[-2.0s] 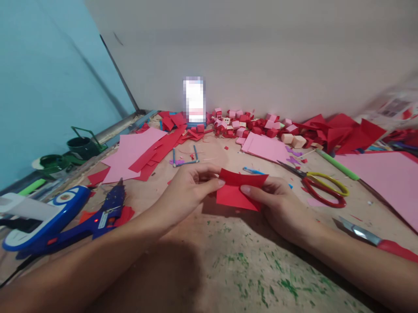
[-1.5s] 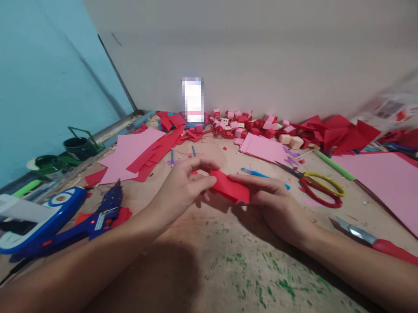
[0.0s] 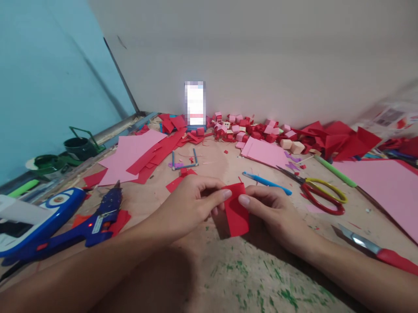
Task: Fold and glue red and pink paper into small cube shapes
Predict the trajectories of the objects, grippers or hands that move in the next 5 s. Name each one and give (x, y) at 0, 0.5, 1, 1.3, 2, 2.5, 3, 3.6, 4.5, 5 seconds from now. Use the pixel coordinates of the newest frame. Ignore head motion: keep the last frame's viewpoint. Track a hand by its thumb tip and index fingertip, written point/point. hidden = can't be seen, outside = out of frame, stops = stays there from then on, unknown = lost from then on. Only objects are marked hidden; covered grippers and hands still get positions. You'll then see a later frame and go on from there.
small red paper square: (236, 210) (236, 222) (236, 216) (230, 217) (230, 199) (230, 212) (229, 210) (237, 199) (236, 189) (239, 189)
left hand: (234, 193)/(233, 210) (237, 203)/(236, 218) (237, 199)/(234, 212) (233, 193)/(232, 204) (232, 184)/(231, 190) (229, 195)/(229, 205) (229, 191)/(227, 202) (234, 208)/(241, 188) (226, 186)/(230, 198) (230, 187)/(229, 189)
right hand: (235, 198)/(230, 208) (240, 197)/(241, 215) (234, 201)/(235, 217) (228, 206)/(232, 226) (234, 198)/(232, 200) (231, 204)/(233, 219) (230, 201)/(233, 214) (246, 184)/(248, 198) (243, 184)/(241, 186) (238, 190)/(232, 187)

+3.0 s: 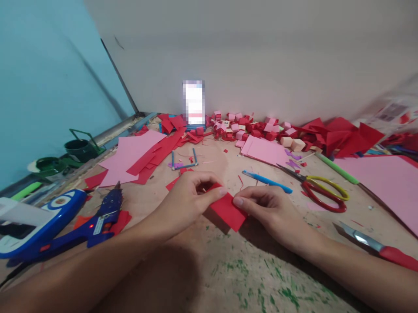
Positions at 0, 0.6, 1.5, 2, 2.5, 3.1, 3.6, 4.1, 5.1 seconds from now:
small red paper square: (228, 209) (236, 198) (235, 188) (238, 187) (236, 188) (226, 193) (234, 200) stops
left hand: (228, 189)/(226, 200) (233, 207)/(239, 186) (225, 185)/(228, 197) (228, 186)/(228, 188) (222, 183)/(223, 179) (225, 181)/(221, 174) (231, 193)/(233, 193) (232, 191)/(234, 197) (231, 192)/(228, 207)
right hand: (229, 200)/(232, 213) (244, 183)/(246, 197) (241, 183)/(239, 184) (237, 189)/(231, 186) (237, 189)/(232, 182) (244, 201)/(235, 186) (232, 196)/(232, 203) (229, 200)/(232, 208) (231, 196)/(231, 205)

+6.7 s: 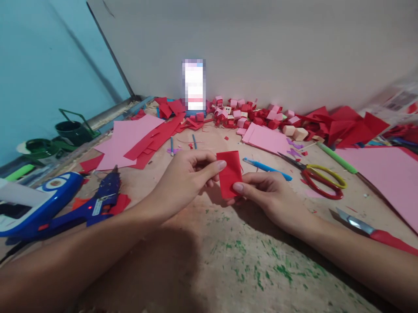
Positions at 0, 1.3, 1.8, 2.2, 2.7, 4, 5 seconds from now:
small red paper square: (229, 175) (233, 185) (233, 191) (237, 195) (234, 194) (227, 180) (225, 169)
left hand: (226, 164)/(219, 182) (232, 175)/(226, 191) (233, 180)/(225, 196) (236, 185)/(228, 200) (236, 183)/(228, 198) (224, 172)/(220, 173) (228, 168)/(230, 164)
right hand: (229, 185)/(227, 198) (233, 183)/(234, 192) (239, 179)/(245, 194) (243, 176)/(254, 195) (243, 172)/(246, 189) (233, 184)/(226, 176) (243, 173)/(233, 168)

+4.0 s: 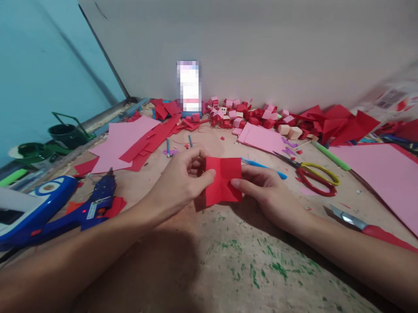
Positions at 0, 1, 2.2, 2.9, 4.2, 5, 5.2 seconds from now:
small red paper square: (222, 180) (220, 170) (227, 179) (216, 170) (221, 177) stops
left hand: (219, 172)/(215, 174) (223, 169)/(225, 164) (241, 192)/(234, 181) (225, 171)/(221, 176) (229, 184)/(222, 194) (224, 183)/(212, 197) (224, 185)/(215, 201)
right hand: (228, 184)/(221, 176) (237, 173)/(227, 168) (225, 188)/(230, 190) (239, 184)/(225, 177) (229, 182)/(232, 187) (225, 185)/(232, 189) (233, 177)/(235, 190)

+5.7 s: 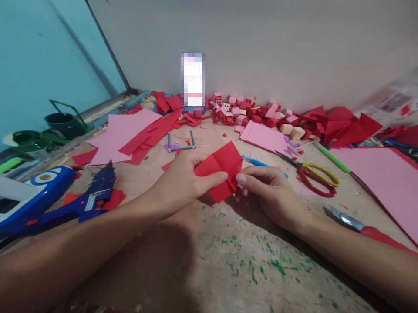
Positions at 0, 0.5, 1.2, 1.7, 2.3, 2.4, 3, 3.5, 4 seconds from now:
left hand: (229, 178)/(226, 186) (229, 169)/(222, 177) (230, 179)/(219, 185) (226, 181)/(221, 191) (230, 177)/(229, 183) (230, 176)/(230, 182) (232, 176)/(232, 185) (237, 176)/(235, 186) (234, 171)/(228, 179)
right hand: (233, 177)/(233, 189) (225, 183)/(232, 195) (226, 184)/(234, 196) (233, 174)/(235, 188) (235, 171)/(237, 182) (235, 172)/(236, 184) (228, 179)/(234, 195) (237, 173)/(237, 189) (222, 189)/(230, 200)

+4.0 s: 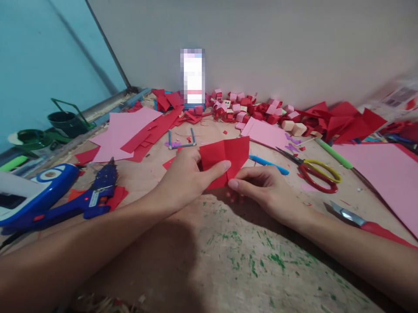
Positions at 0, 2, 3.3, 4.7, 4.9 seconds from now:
small red paper square: (225, 162) (225, 163) (223, 166) (225, 174) (226, 176)
left hand: (234, 167)/(229, 175) (233, 176)/(234, 178) (232, 174)/(227, 186) (232, 179)/(223, 193) (236, 182)/(226, 194)
right hand: (223, 185)/(231, 196) (239, 167)/(235, 170) (234, 174)/(233, 178) (233, 173)/(236, 176) (236, 171)/(239, 177)

